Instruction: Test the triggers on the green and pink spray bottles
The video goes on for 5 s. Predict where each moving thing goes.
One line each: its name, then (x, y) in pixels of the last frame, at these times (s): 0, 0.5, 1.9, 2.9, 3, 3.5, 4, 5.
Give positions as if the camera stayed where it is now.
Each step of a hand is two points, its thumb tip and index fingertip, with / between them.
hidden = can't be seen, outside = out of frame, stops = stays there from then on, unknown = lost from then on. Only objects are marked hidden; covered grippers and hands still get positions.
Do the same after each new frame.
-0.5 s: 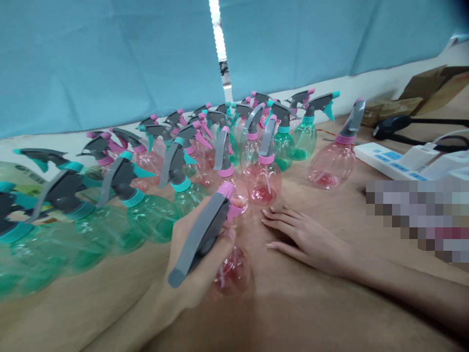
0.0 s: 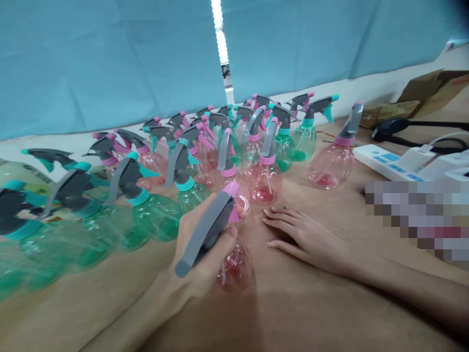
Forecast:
pink spray bottle with grey trigger head: hidden hidden (327, 207) (299, 165) stops
pink spray bottle with grey trigger head: (335, 155) (335, 155) (335, 155) (335, 155) (335, 155) (335, 155) (329, 151) (282, 227)

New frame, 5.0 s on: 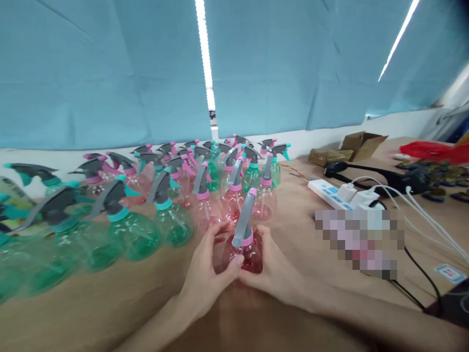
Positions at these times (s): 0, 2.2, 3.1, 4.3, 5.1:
pink spray bottle with grey trigger head: (243, 245) (151, 273) (154, 274) (150, 274) (152, 278)
left hand: (238, 254)/(230, 226) (171, 257)/(169, 261) (170, 253)/(170, 261) (170, 254)/(163, 262) (171, 262)/(163, 272)
right hand: (233, 273)/(242, 232) (223, 283)/(213, 253) stops

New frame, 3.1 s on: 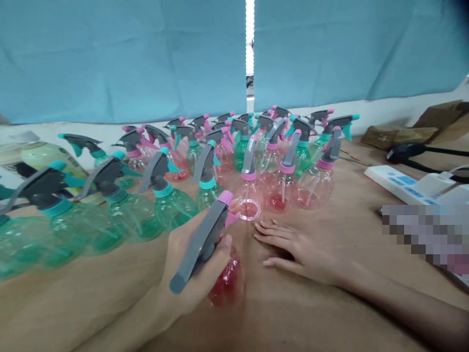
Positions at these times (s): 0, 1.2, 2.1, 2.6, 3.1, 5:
left hand: (223, 234)/(224, 243) (224, 236)/(218, 245) (225, 245)/(217, 254) (226, 241)/(232, 234) (228, 238)/(233, 217) (221, 239)/(228, 236)

